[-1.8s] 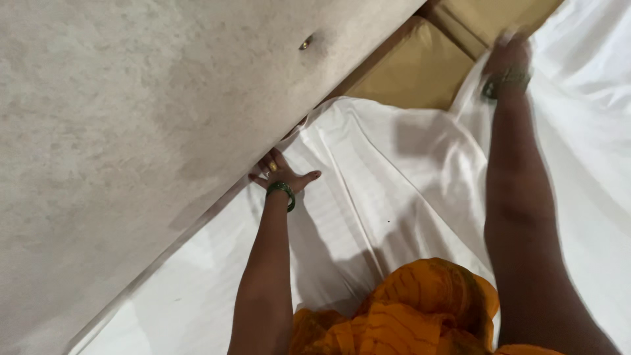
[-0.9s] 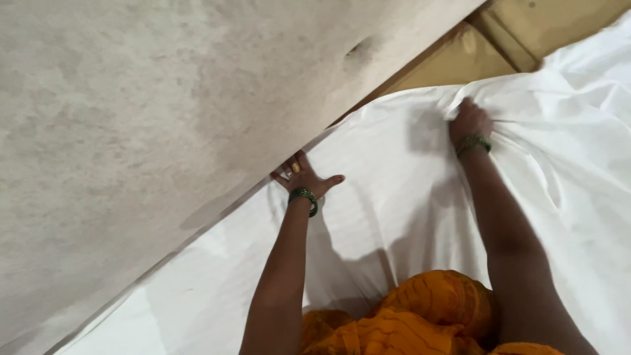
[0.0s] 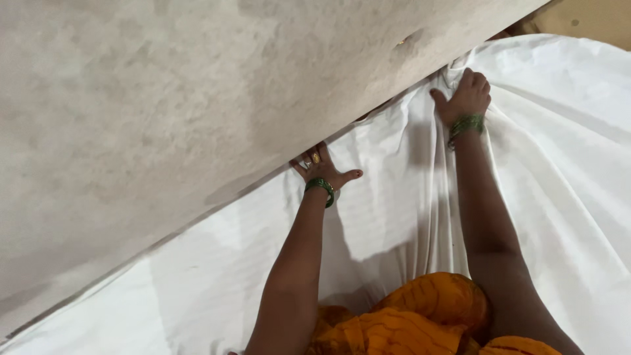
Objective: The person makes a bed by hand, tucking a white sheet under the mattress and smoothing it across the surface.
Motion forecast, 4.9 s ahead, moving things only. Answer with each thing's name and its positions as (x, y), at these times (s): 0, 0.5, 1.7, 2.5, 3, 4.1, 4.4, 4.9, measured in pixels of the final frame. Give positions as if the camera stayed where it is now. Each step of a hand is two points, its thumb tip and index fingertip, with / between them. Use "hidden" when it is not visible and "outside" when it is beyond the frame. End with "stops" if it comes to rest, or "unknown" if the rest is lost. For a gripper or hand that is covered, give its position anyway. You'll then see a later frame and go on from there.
white bed sheet: (399, 212) (386, 222) (375, 231) (372, 245) (350, 262) (442, 237) (444, 234) (472, 227)
left hand: (363, 176)/(315, 137) (350, 171)/(309, 145) (347, 163)/(324, 140) (321, 200)/(302, 180) (307, 212)/(288, 181) (282, 160)/(279, 153) (282, 158)/(276, 151) (296, 186)/(284, 174)
right hand: (435, 96)/(466, 77) (371, 113)/(396, 93) (362, 130)/(385, 106) (341, 167)/(352, 138) (341, 169)/(360, 142) (347, 133)/(356, 137) (351, 136)/(357, 144) (378, 133)/(379, 135)

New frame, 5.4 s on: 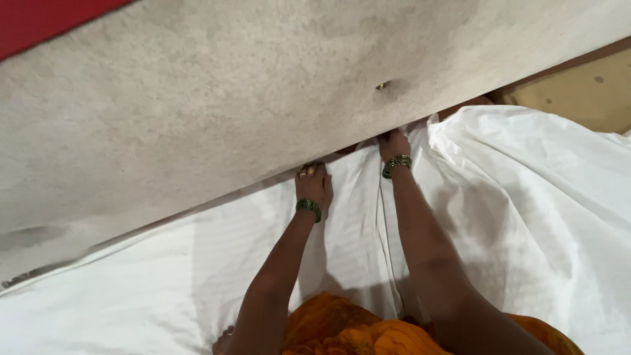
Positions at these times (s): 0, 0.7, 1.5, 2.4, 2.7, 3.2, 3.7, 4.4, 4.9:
white bed sheet: (375, 237) (374, 241) (368, 246) (357, 248) (358, 250) (354, 247) (356, 248) (357, 245) (372, 239)
left hand: (329, 176)/(322, 164) (336, 179)/(330, 163) (341, 170)/(335, 145) (323, 172)/(321, 162) (328, 172)/(322, 152) (316, 172)/(312, 155) (322, 168)/(313, 148) (318, 175)/(314, 152) (345, 168)/(345, 150)
right hand: (382, 136)/(388, 131) (393, 135)/(404, 125) (342, 163)/(343, 149) (330, 168)/(330, 155) (328, 164)/(329, 149) (327, 162)/(328, 151) (323, 165)/(322, 154) (322, 169)/(320, 158) (360, 152)/(362, 140)

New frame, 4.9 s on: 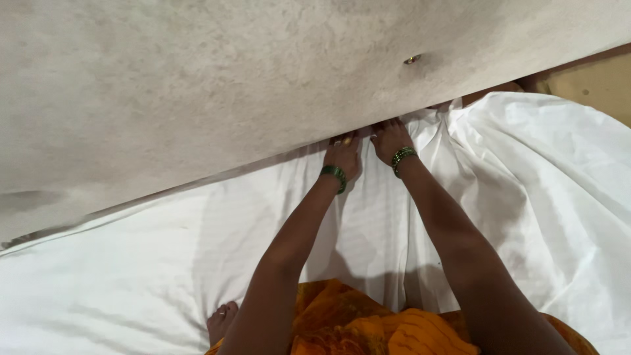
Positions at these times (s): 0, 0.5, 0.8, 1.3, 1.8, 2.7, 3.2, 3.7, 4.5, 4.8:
white bed sheet: (380, 232) (389, 229) (397, 225) (406, 219) (409, 221) (405, 219) (412, 230) (411, 226) (407, 213) (405, 222)
left hand: (355, 155)/(356, 136) (375, 146)/(370, 129) (367, 144)/(362, 122) (385, 129)/(386, 114) (380, 146)/(385, 119) (387, 142)/(385, 114) (387, 144)/(374, 126) (386, 159)/(372, 123) (378, 155)/(361, 116) (372, 160)/(355, 120)
right hand: (371, 139)/(374, 126) (371, 139)/(370, 129) (391, 130)/(391, 122) (396, 124)/(394, 114) (393, 127)/(392, 112) (388, 125)/(389, 112) (424, 126)/(424, 124) (443, 119)/(443, 113) (429, 110)/(438, 97) (421, 117)/(433, 105)

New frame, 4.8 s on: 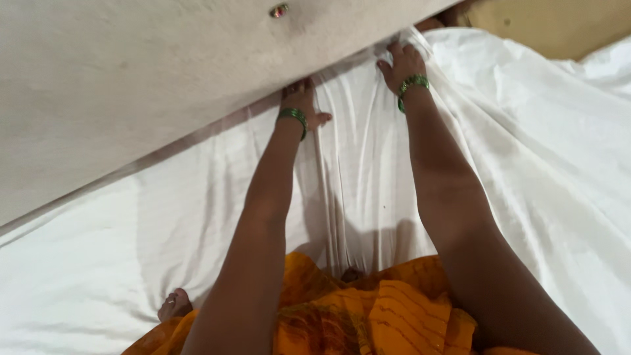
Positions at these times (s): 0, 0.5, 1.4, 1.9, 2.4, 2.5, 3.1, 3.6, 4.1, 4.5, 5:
white bed sheet: (375, 182) (365, 191) (536, 328) (410, 269) (421, 216) (410, 208) (488, 172) (492, 178) (470, 166) (473, 163) (450, 171)
left hand: (331, 118)/(306, 74) (323, 131)/(301, 85) (264, 128)/(219, 80) (357, 167)/(342, 113) (337, 146)/(329, 87) (334, 142)/(325, 80) (327, 137)/(305, 79) (323, 140)/(303, 77) (318, 129)/(299, 68) (313, 136)/(296, 77) (329, 123)/(321, 79)
right hand: (381, 63)/(392, 46) (375, 79)/(388, 65) (324, 168)/(324, 141) (377, 194)/(364, 162) (456, 132)/(470, 132) (439, 122)/(467, 116) (450, 66)/(460, 75) (439, 82)/(452, 84) (341, 82)/(343, 51) (336, 78)/(341, 59) (323, 89)/(332, 79)

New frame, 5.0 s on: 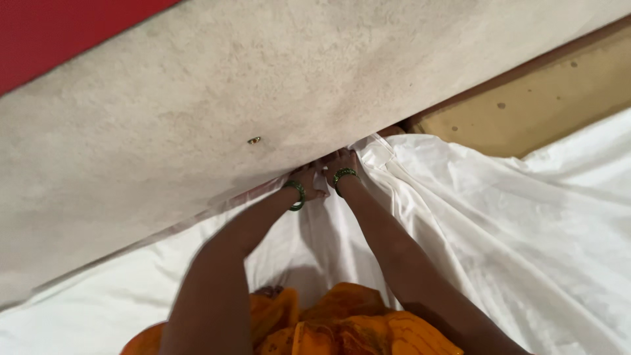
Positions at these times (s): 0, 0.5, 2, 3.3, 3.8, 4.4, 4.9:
white bed sheet: (429, 237) (368, 258) (383, 253) (375, 235) (378, 238) (374, 242) (375, 243)
left hand: (327, 198)/(320, 164) (332, 202)/(322, 169) (331, 188)/(320, 153) (326, 188)/(309, 157) (330, 191)/(314, 156) (330, 191)/(320, 160) (339, 182)/(328, 153)
right hand: (323, 172)/(329, 163) (323, 180)/(319, 165) (367, 148)/(361, 145) (374, 123)/(381, 123) (378, 124)/(384, 124) (333, 162)/(334, 150) (335, 158)/(333, 150)

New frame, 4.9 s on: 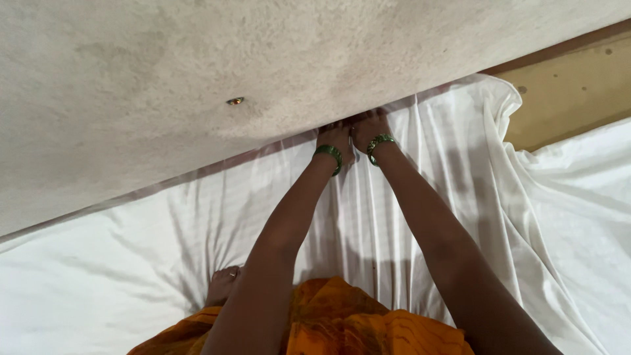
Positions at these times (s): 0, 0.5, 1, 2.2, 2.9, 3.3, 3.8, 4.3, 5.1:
white bed sheet: (380, 227) (382, 227) (383, 220) (379, 222) (375, 217) (368, 218) (371, 212) (364, 217) (358, 211)
left hand: (354, 158)/(347, 124) (348, 156)/(342, 118) (351, 145)/(359, 121) (369, 133)/(369, 108) (352, 145)/(345, 120) (349, 154)/(340, 128) (365, 158)/(338, 126) (331, 158)/(316, 129) (319, 153)/(302, 129)
right hand: (353, 131)/(353, 122) (367, 131)/(370, 112) (363, 127)/(365, 111) (371, 118)/(375, 105) (371, 118)/(381, 99) (378, 115)/(385, 99) (363, 128)/(371, 106) (367, 122)/(373, 102) (369, 118)/(372, 100)

